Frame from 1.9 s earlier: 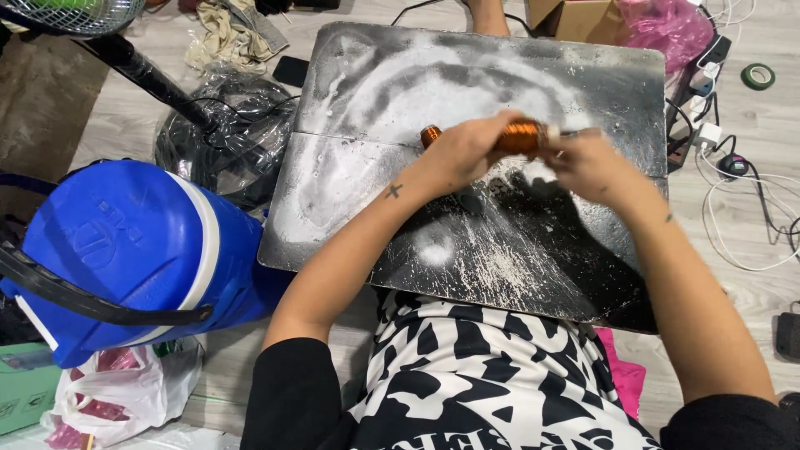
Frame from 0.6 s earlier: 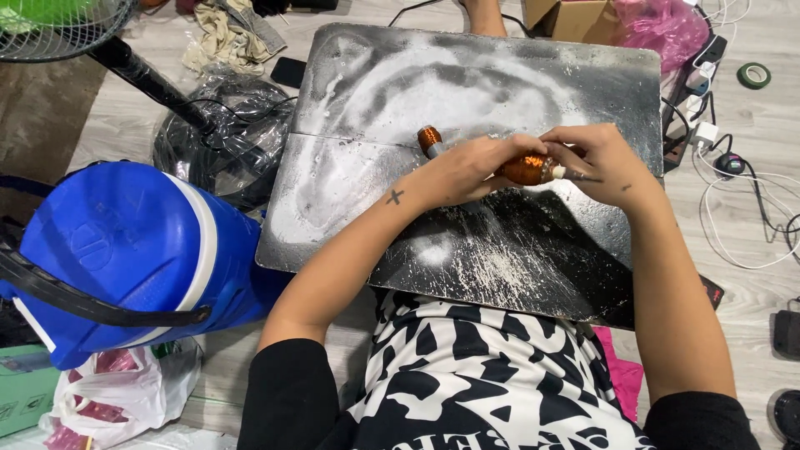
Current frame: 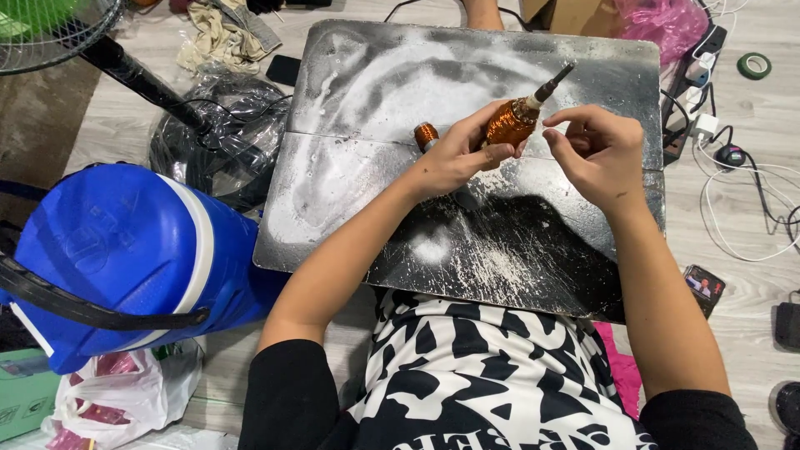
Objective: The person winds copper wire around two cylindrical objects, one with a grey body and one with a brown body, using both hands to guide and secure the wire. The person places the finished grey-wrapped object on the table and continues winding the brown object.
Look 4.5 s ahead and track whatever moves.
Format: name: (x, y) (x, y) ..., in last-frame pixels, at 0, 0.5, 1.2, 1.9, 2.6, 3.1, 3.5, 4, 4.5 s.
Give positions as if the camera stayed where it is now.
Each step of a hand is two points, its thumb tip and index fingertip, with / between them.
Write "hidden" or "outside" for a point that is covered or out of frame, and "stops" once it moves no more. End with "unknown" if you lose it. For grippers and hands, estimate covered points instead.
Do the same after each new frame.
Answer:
copper-wound motor armature: (510, 124) (508, 123) (515, 137) (516, 133) (520, 131) (521, 129) (526, 135) (523, 130) (522, 126)
left hand: (513, 148)/(521, 103) (506, 147)/(517, 102) (517, 165)/(529, 120) (520, 162)/(531, 116) (522, 152)/(539, 125) (524, 148)/(532, 110) (529, 155)/(538, 119) (525, 152)/(533, 111) (531, 147)/(534, 90)
right hand: (548, 128)/(548, 123) (557, 123)/(561, 126) (550, 139)/(550, 137) (553, 139)/(552, 139) (547, 144)/(552, 132) (554, 148)/(561, 125) (565, 140)/(556, 135) (550, 151)/(550, 142) (537, 144)/(536, 136)

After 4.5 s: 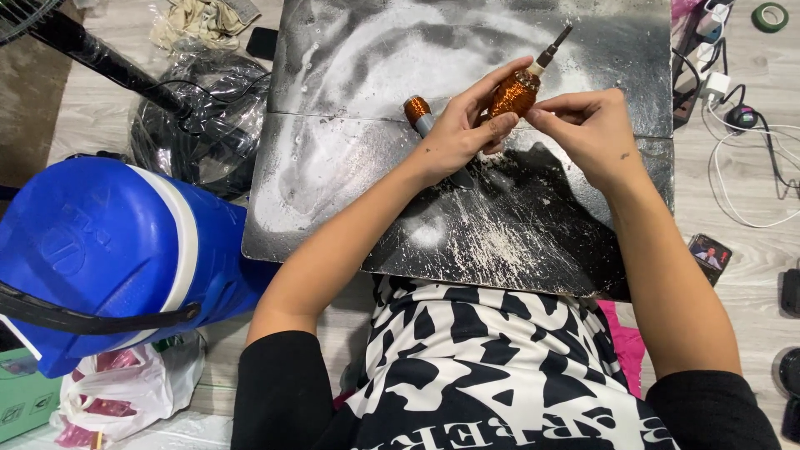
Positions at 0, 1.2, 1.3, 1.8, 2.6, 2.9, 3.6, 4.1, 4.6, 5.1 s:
copper-wound motor armature: (514, 96) (497, 106) (499, 105) (499, 106) (498, 108) (500, 108) (488, 98) (498, 109) (493, 100) (481, 88)
left hand: (523, 120)/(526, 55) (514, 128)/(521, 86) (514, 129)/(522, 87) (519, 129)/(524, 87) (517, 131)/(522, 85) (521, 132)/(525, 87) (512, 116)/(509, 68) (523, 134)/(523, 88) (518, 122)/(517, 80) (507, 108)/(507, 68)
right hand: (531, 116)/(531, 107) (530, 134)/(532, 129) (535, 134)/(535, 129) (536, 126)/(535, 123) (534, 121)/(533, 118) (535, 126)/(535, 123) (540, 139)/(537, 135) (536, 136)/(545, 111) (530, 127)/(551, 101) (536, 133)/(547, 91)

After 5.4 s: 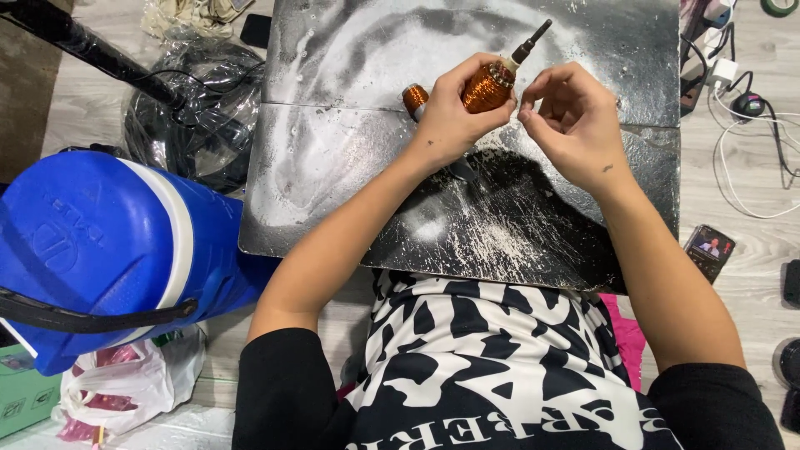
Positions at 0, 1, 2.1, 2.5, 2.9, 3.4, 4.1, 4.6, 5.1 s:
copper-wound motor armature: (488, 87) (483, 93) (520, 155) (479, 86) (487, 93) (482, 85) (476, 82) (427, 40) (400, 22)
left hand: (511, 107)/(511, 67) (480, 114)/(482, 79) (527, 155)/(532, 134) (513, 101)/(496, 58) (509, 115)/(511, 67) (503, 104)/(504, 58) (501, 100)/(501, 57) (458, 49)/(450, 48) (433, 27)/(431, 24)
right hand: (524, 115)/(533, 93) (533, 122)/(516, 121) (544, 125)/(542, 110) (547, 113)/(532, 116) (557, 101)/(544, 101) (658, 38)/(637, 39) (724, 33)/(708, 31) (737, 78)/(730, 121) (648, 160)/(657, 189)

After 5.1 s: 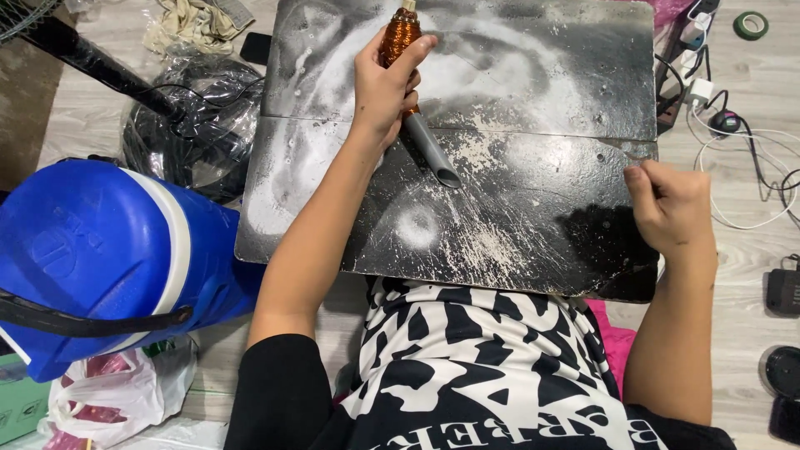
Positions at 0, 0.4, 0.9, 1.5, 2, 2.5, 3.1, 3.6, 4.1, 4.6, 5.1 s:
copper-wound motor armature: (400, 39) (410, 45) (438, 67) (507, 59) (504, 72) (494, 75) stops
grey pipe with copper coil: (425, 145) (425, 145) (425, 145) (425, 145) (425, 145) (425, 145) (432, 153) (428, 139) (432, 156) (447, 141) (452, 141)
left hand: (431, 44)/(429, 41) (439, 53)/(436, 52) (459, 87)/(451, 54) (516, 78)/(503, 52) (506, 92)/(508, 53) (463, 61)/(499, 8) (424, 158)/(447, 138) (385, 133)/(419, 86) (415, 173)/(431, 148) (432, 163)/(445, 143) (435, 162)/(449, 142)
right hand: (635, 171)/(644, 198) (613, 214)/(629, 244) (595, 276)/(613, 295) (544, 282)/(569, 304) (523, 278)/(547, 289) (514, 249)/(522, 258) (523, 208)/(528, 226) (510, 197)/(499, 206) (477, 184)/(469, 173) (487, 176)/(480, 176) (489, 176)/(483, 175)

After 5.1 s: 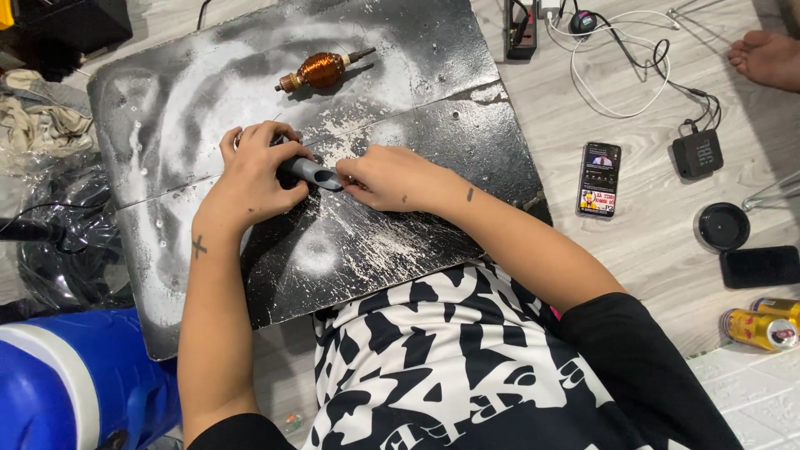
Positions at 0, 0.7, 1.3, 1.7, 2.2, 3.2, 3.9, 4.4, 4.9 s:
grey pipe with copper coil: (298, 166) (342, 155) (359, 163) (331, 138) (336, 141) (352, 103) (354, 96) (359, 103) (366, 105)
left hand: (302, 188)/(309, 161) (337, 166)/(341, 149) (343, 176)/(338, 150) (317, 158)/(302, 121) (324, 161)/(307, 117) (289, 165)/(260, 112) (284, 147)/(249, 106) (278, 143)/(264, 129) (288, 148)/(279, 133)
right hand: (353, 184)/(350, 184) (367, 158)/(354, 150) (353, 135)/(348, 138) (334, 166)/(331, 166) (333, 163)/(334, 171) (370, 92)/(356, 93) (379, 86)/(372, 105) (380, 86)/(375, 115) (373, 86)/(374, 121)

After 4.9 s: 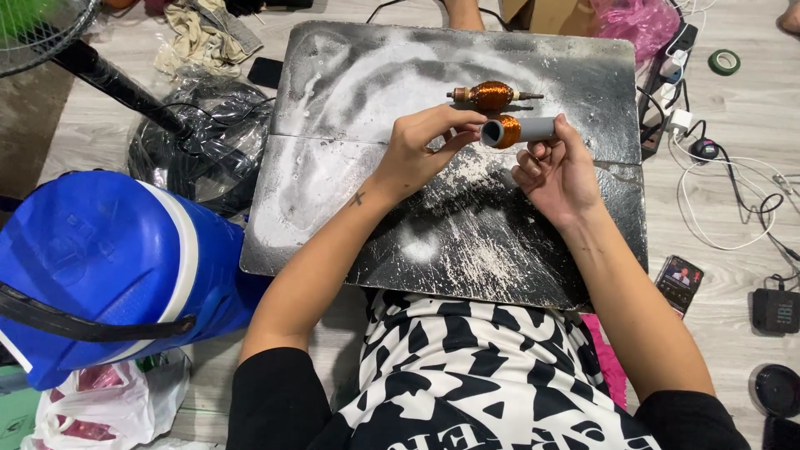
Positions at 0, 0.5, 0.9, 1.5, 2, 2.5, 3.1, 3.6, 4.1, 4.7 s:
grey pipe with copper coil: (530, 129) (541, 130) (547, 121) (530, 125) (525, 126) (497, 122) (472, 108) (442, 99) (483, 134) (475, 124)
left hand: (476, 133)/(487, 118) (474, 136)/(484, 130) (479, 139)/(483, 124) (482, 144)/(476, 93) (485, 150)/(464, 88) (492, 135)/(483, 98) (459, 112)/(459, 96) (431, 94)/(437, 70) (485, 126)/(485, 104) (471, 114)/(481, 96)
right hand: (564, 115)/(548, 142) (572, 114)/(555, 142) (580, 113)/(561, 137) (574, 117)/(548, 132) (569, 120)/(545, 124) (544, 129)/(524, 130) (507, 155)/(513, 129) (513, 149)/(508, 140) (496, 165)/(505, 157) (503, 150)/(497, 148)

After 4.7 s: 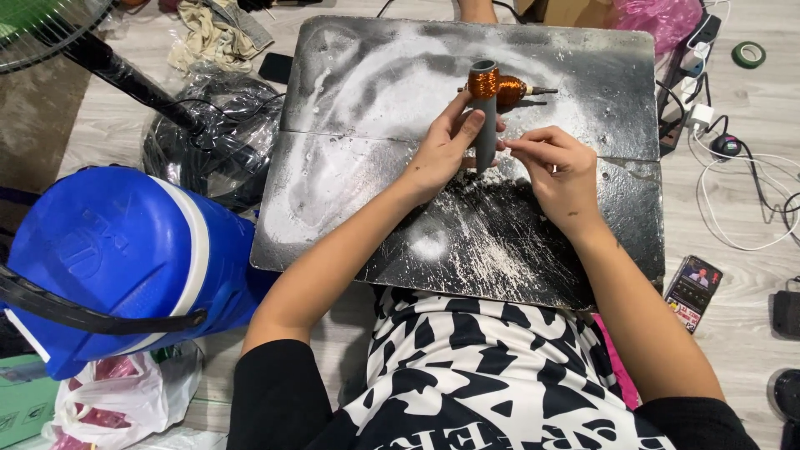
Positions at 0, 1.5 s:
left hand: (480, 108)/(491, 89) (494, 142)/(493, 110)

